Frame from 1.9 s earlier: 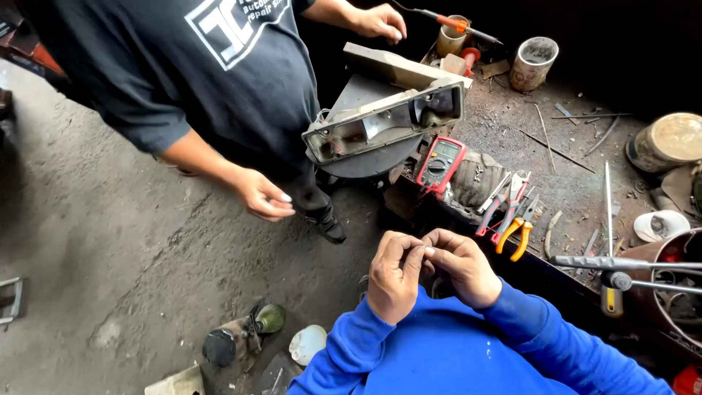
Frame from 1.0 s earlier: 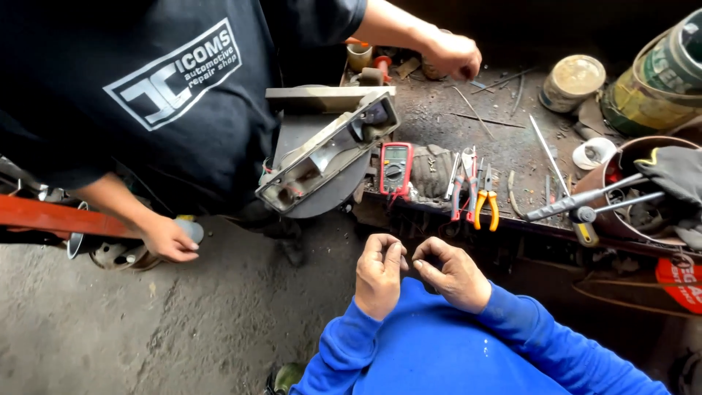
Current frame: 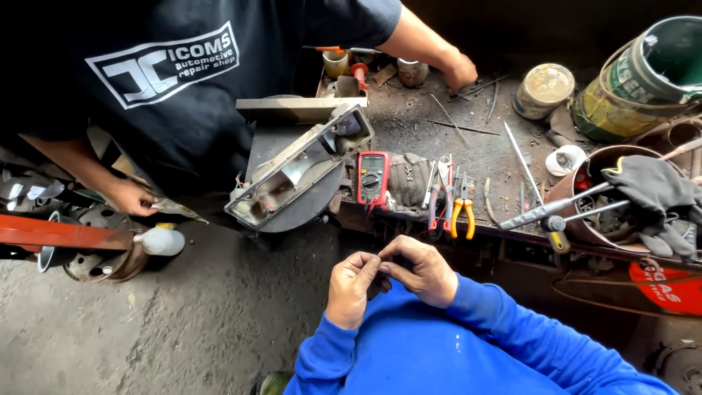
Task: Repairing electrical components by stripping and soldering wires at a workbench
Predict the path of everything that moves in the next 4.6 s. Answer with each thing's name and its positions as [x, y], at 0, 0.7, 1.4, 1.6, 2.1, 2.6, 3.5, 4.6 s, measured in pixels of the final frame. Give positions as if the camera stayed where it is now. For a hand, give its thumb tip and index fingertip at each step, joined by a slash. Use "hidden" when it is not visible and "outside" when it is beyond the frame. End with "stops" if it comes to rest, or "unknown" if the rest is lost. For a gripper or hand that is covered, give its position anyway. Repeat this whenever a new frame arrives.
red and grey handled diagonal cutters: [442, 191] [442, 191] [442, 191] [443, 182] [429, 209] [384, 269] [416, 293] [431, 296]
tiny metal terminal: [380, 260] [378, 252] hidden hidden hidden [338, 249] [368, 269] [383, 267]
left hand: [379, 258]/[382, 269] [377, 251]/[379, 264] [363, 252]/[361, 249] [358, 251]/[358, 248] [334, 256]/[339, 250] [329, 246]/[337, 246] [362, 269]/[366, 268] [376, 267]/[380, 266]
right hand: [383, 266]/[380, 260] [379, 260]/[383, 259] [447, 230]/[460, 225] [420, 216]/[450, 188] [439, 231]/[441, 220] [398, 289]/[396, 275] [426, 312]/[423, 312] [434, 321]/[443, 324]

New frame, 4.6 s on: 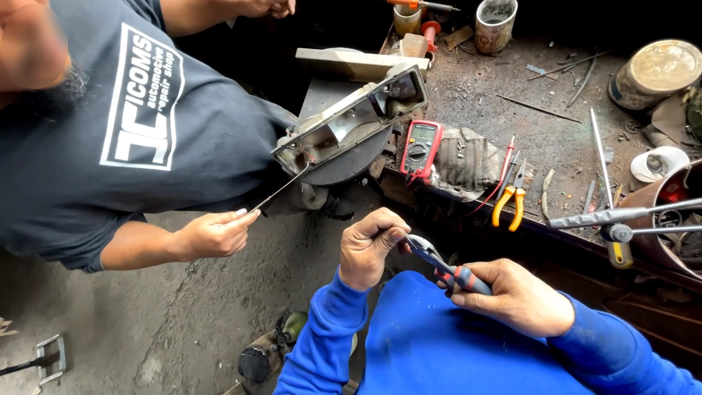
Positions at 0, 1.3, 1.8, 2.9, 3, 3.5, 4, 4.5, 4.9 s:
red and grey handled diagonal cutters: [448, 269] [531, 238] [625, 246] [564, 247] [566, 247] [582, 244] [580, 256] [577, 263] [585, 262]
tiny metal terminal: [408, 234] [470, 216] [536, 213] [515, 216] [517, 215] [521, 216] [527, 218] [525, 223] [518, 224]
left hand: [401, 232]/[406, 232] [465, 215]/[466, 216] [531, 209]/[534, 214] [510, 207]/[518, 215] [512, 206]/[519, 215] [516, 211]/[522, 215] [520, 213]/[527, 219] [518, 215]/[529, 223] [509, 216]/[521, 219]
right hand: [451, 298]/[460, 303] [504, 277]/[511, 265] [549, 289]/[558, 283] [503, 288]/[506, 286] [506, 288]/[514, 278] [521, 288]/[530, 286] [516, 287]/[526, 285] [505, 291]/[511, 291] [518, 291]/[527, 286]

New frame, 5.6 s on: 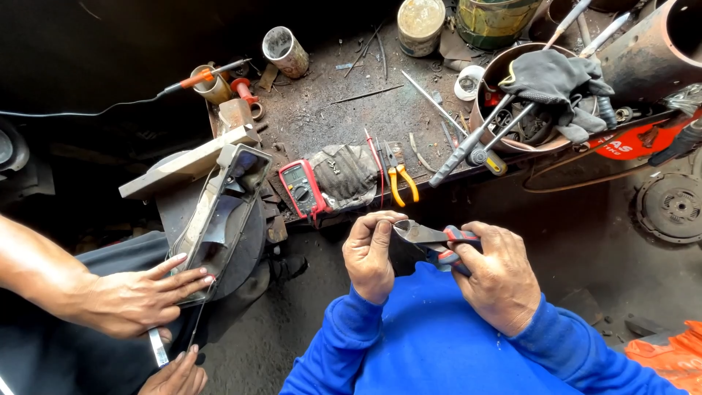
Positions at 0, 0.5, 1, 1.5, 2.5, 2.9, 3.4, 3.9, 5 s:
red and grey handled diagonal cutters: [438, 241] [438, 240] [442, 238] [474, 234] [466, 225] [463, 226] [466, 227] [467, 227] [461, 228]
yellow handled needle-nose pliers: [398, 171] [398, 171] [398, 171] [393, 160] [391, 237] [390, 239] [394, 239] [394, 246] [389, 246]
tiny metal terminal: [393, 224] [395, 221] [398, 220] [434, 209] [425, 200] [422, 203] [425, 204] [421, 207] [417, 209]
left hand: [385, 222]/[394, 220] [386, 219]/[397, 218] [379, 213]/[396, 211] [426, 188]/[401, 176] [398, 254]/[394, 249] [397, 254]/[391, 249] [402, 253]/[391, 256] [404, 258]/[394, 264] [397, 255]/[386, 264]
right hand: [452, 258]/[455, 246] [449, 256]/[454, 243] [453, 254]/[456, 240] [492, 257]/[490, 244] [478, 248]/[474, 244] [480, 250]/[472, 242] [483, 247]/[485, 244] [488, 255]/[476, 245] [483, 249]/[477, 246]

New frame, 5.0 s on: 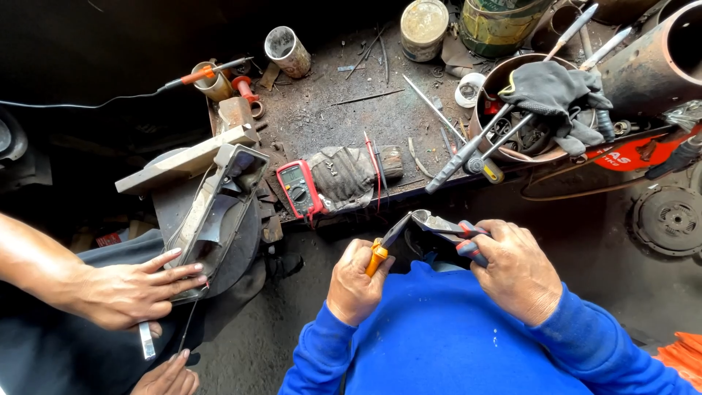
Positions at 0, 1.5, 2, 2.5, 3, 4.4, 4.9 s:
red and grey handled diagonal cutters: [454, 234] [454, 236] [450, 242] [443, 240] [417, 224] [381, 230] [382, 233]
yellow handled needle-nose pliers: [381, 249] [378, 253] [379, 252] [367, 253] [342, 263] [323, 264] [324, 270]
tiny metal terminal: [410, 213] [409, 216] [409, 215] [385, 209] [348, 215] [326, 214] [327, 220]
left hand: [389, 259]/[378, 267] [389, 257]/[373, 273] [388, 260]/[377, 271] [378, 263]/[364, 281] [347, 268]/[348, 289] [330, 271]/[334, 284] [329, 277]/[336, 292]
right hand: [475, 255]/[469, 252] [474, 264]/[474, 254] [469, 269]/[468, 263] [451, 280]/[458, 224] [433, 269]/[424, 240] [418, 256]/[384, 249] [421, 256]/[398, 256]

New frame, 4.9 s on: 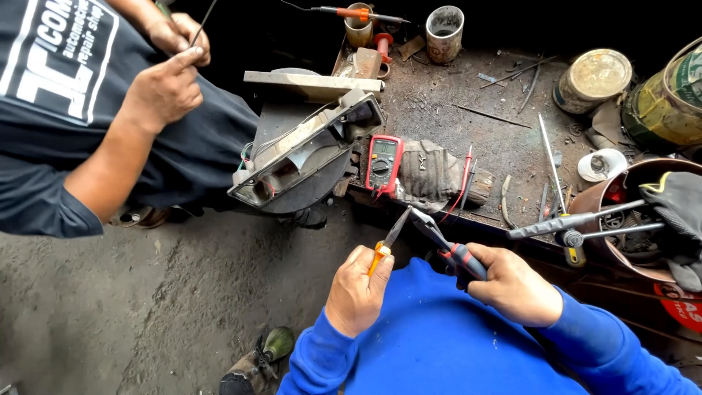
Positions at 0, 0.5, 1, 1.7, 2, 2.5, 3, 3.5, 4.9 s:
red and grey handled diagonal cutters: [449, 247] [449, 249] [449, 249] [453, 242] [458, 240] [451, 247] [455, 250] [461, 240] [509, 204]
yellow handled needle-nose pliers: [383, 249] [384, 250] [383, 252] [383, 252] [382, 251] [383, 251] [386, 252] [387, 252] [402, 238]
tiny metal terminal: [410, 207] [410, 209] [410, 210] [411, 211] [408, 209] [410, 209] [414, 211] [414, 211] [426, 205]
left hand: [386, 258]/[381, 274] [386, 260]/[382, 275] [386, 261]/[382, 277] [386, 260]/[379, 281] [384, 258]/[378, 280] [385, 259]/[379, 278] [389, 261]/[381, 279] [389, 259]/[378, 282] [406, 248]/[400, 248]
right hand: [474, 289]/[451, 276] [480, 298]/[448, 279] [477, 296]/[452, 282] [467, 263]/[460, 254] [483, 283]/[458, 252] [475, 291]/[442, 267] [485, 289]/[452, 271] [487, 284]/[460, 257] [483, 226]/[486, 226]

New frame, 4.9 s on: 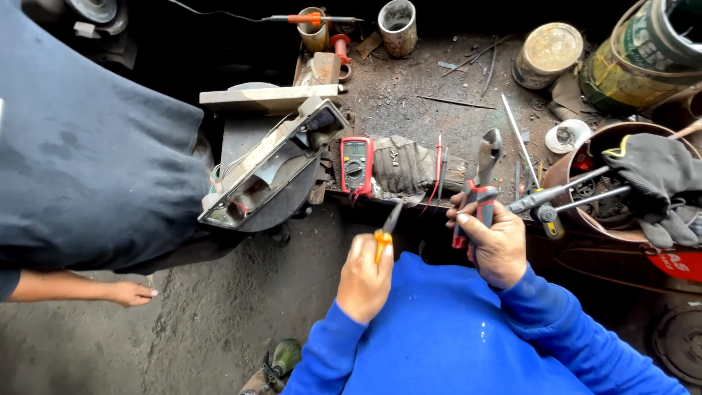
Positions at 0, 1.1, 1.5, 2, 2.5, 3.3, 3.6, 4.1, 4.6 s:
red and grey handled diagonal cutters: [480, 189] [458, 184] [431, 192] [428, 194] [426, 204] [442, 234] [442, 235] [472, 255] [459, 267]
yellow handled needle-nose pliers: [383, 237] [412, 177] stops
tiny metal terminal: [401, 201] [451, 216] [424, 227] [405, 225] [405, 224] [389, 217] [394, 218] [387, 213] [391, 220]
left hand: [387, 247]/[383, 247] [451, 218]/[454, 213] [419, 229]/[422, 228] [396, 226]/[403, 229] [399, 225]/[401, 227] [379, 221]/[384, 217] [382, 221]/[388, 216] [382, 219]/[389, 219] [383, 222]/[391, 222]
right hand: [459, 214]/[461, 213] [451, 221]/[453, 218] [420, 231]/[421, 226] [411, 231]/[413, 220] [409, 235]/[410, 222] [454, 265]/[447, 241] [461, 268]/[451, 241] [467, 288]/[472, 261] [461, 309]/[448, 278]

